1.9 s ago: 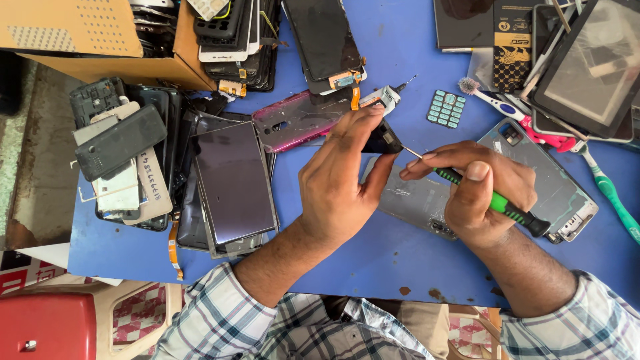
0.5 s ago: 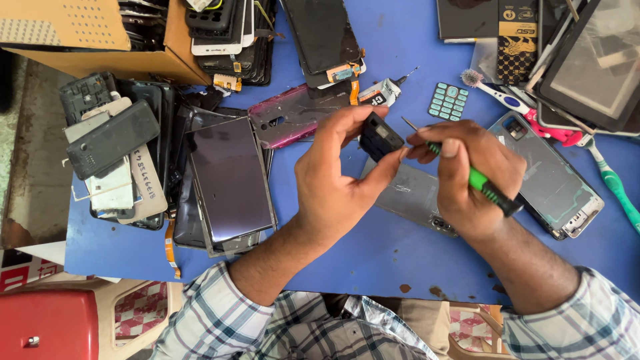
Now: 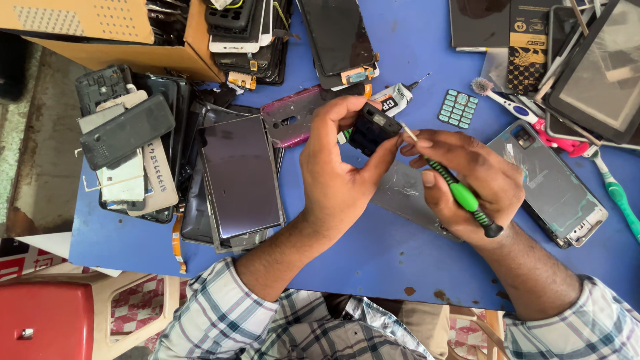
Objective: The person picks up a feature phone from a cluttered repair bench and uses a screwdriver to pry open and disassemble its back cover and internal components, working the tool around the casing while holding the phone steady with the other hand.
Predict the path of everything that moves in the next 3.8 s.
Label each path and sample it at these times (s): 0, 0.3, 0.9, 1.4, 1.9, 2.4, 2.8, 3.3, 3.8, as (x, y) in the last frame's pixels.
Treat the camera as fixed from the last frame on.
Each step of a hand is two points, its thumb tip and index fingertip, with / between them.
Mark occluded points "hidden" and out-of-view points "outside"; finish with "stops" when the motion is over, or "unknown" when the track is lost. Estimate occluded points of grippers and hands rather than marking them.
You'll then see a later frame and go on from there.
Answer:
black feature phone: (374, 130) (369, 129) (378, 123) (385, 129) (390, 133) (390, 130) (392, 146) (400, 150) (391, 139)
green and black screwdriver: (450, 180) (452, 178) (464, 175) (473, 175) (481, 177) (478, 188) (471, 179) (459, 158) (459, 155)
left hand: (394, 135)/(362, 103) (394, 133)/(360, 101) (387, 134)/(372, 105) (385, 137)/(381, 107) (392, 144)/(385, 104) (407, 146)/(389, 94) (394, 131)/(388, 88) (405, 149)/(395, 105) (386, 131)/(375, 96)
right hand: (427, 163)/(426, 141) (427, 157)/(423, 139) (433, 159)/(426, 144) (437, 152)/(426, 144) (449, 152)/(431, 140) (458, 172)/(439, 147) (442, 180)/(444, 136) (413, 154)/(424, 137) (411, 156)/(423, 134)

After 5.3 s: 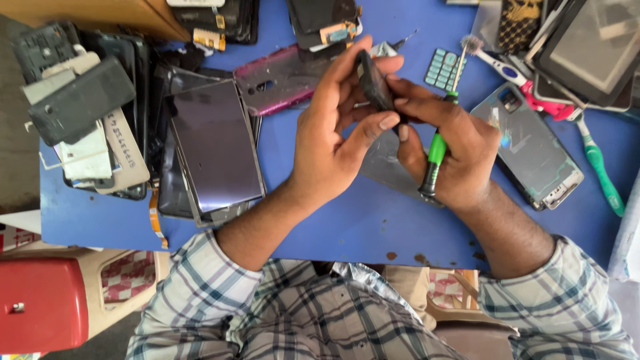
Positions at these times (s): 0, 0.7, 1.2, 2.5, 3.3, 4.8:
black feature phone: (375, 86) (374, 90) (369, 88) (369, 97) (361, 84) (358, 86)
green and black screwdriver: (442, 130) (429, 129) (429, 127) (427, 138) (445, 166) (423, 162)
left hand: (390, 119)/(359, 50) (391, 116)/(356, 53) (389, 115)/(353, 51) (388, 122)/(360, 61) (365, 97)/(336, 44) (364, 98)/(338, 48)
right hand: (401, 125)/(408, 100) (405, 125)/(402, 93) (398, 127)/(399, 91) (399, 129)/(398, 101) (455, 183)/(411, 129) (412, 147)/(397, 110)

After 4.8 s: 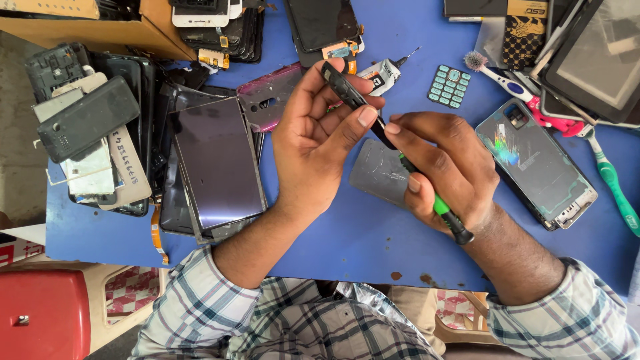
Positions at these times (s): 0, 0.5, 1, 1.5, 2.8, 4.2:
black feature phone: (360, 104) (357, 102) (362, 112) (371, 110) (374, 100) (367, 97)
green and black screwdriver: (425, 182) (405, 180) (436, 199) (447, 205) (419, 191) (406, 181)
right hand: (414, 166)/(399, 128) (390, 165)/(393, 124) (423, 195)/(409, 148) (441, 204)/(417, 168) (406, 164)/(405, 152) (393, 155)/(390, 141)

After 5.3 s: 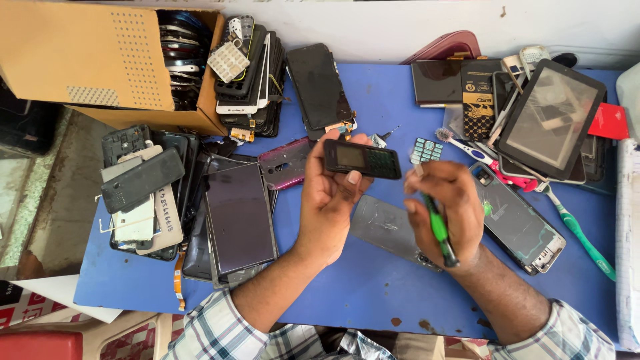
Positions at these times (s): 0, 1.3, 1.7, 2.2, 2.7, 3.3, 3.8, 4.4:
black feature phone: (362, 159) (382, 169) (380, 172) (377, 173) (392, 178) (382, 173) (381, 174) (381, 183)
green and black screwdriver: (434, 216) (445, 190) (444, 190) (442, 194) (445, 180) (430, 183) (428, 182) (425, 192)
left hand: (357, 172)/(339, 132) (373, 182)/(380, 166) (375, 184)/(377, 174) (373, 185)/(374, 176) (374, 189)/(367, 143) (372, 185)/(356, 139) (378, 188)/(364, 143) (371, 186)/(355, 160)
right hand: (410, 189)/(418, 178) (415, 174)/(417, 165) (414, 177)/(414, 167) (410, 183)/(414, 172) (426, 162)/(410, 169) (394, 188)/(395, 166) (391, 193)/(392, 164) (385, 206)/(390, 174)

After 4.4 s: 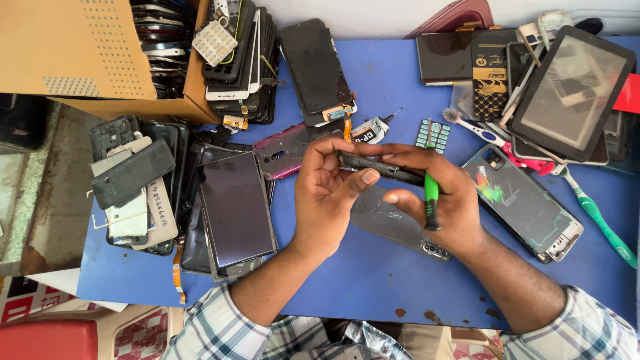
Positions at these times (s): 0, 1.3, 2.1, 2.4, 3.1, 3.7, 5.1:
black feature phone: (383, 169) (385, 185) (392, 159) (378, 160) (385, 155) (389, 163) (377, 158)
green and black screwdriver: (431, 178) (442, 185) (459, 175) (439, 192) (454, 182) (463, 202) (441, 216)
left hand: (372, 173)/(355, 145) (367, 177)/(372, 167) (362, 166)/(357, 139) (368, 169)/(346, 117) (373, 178)/(350, 119) (372, 180)/(352, 123) (381, 181)/(356, 124)
right hand: (388, 194)/(393, 159) (394, 191)/(403, 166) (413, 173)/(422, 151) (389, 194)/(399, 168) (390, 186)/(415, 160) (391, 190)/(428, 173) (435, 201)/(417, 183)

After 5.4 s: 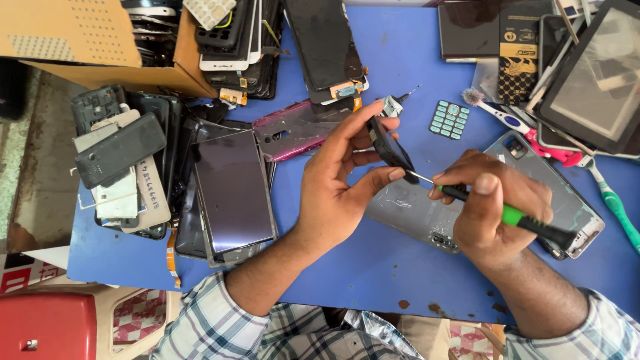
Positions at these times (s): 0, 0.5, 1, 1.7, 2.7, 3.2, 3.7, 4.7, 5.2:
black feature phone: (392, 149) (393, 148) (383, 139) (377, 138) (379, 144) stops
green and black screwdriver: (490, 207) (477, 214) (432, 213) (423, 216) (460, 231) (461, 225) (423, 228) (483, 180) (422, 223)
left hand: (401, 175)/(378, 111) (393, 167)/(373, 106) (379, 154)/(358, 107) (373, 150)/(345, 104) (387, 165)/(352, 115) (390, 165)/(353, 122) (382, 158)/(352, 108) (389, 162)/(368, 117) (385, 159)/(368, 120)
right hand: (488, 171)/(447, 178) (469, 186)/(444, 175) (396, 199)/(406, 185) (394, 196)/(390, 186) (432, 205)/(421, 196) (435, 191)/(428, 192) (393, 196)/(403, 191) (462, 152)/(428, 180) (393, 189)/(400, 189)

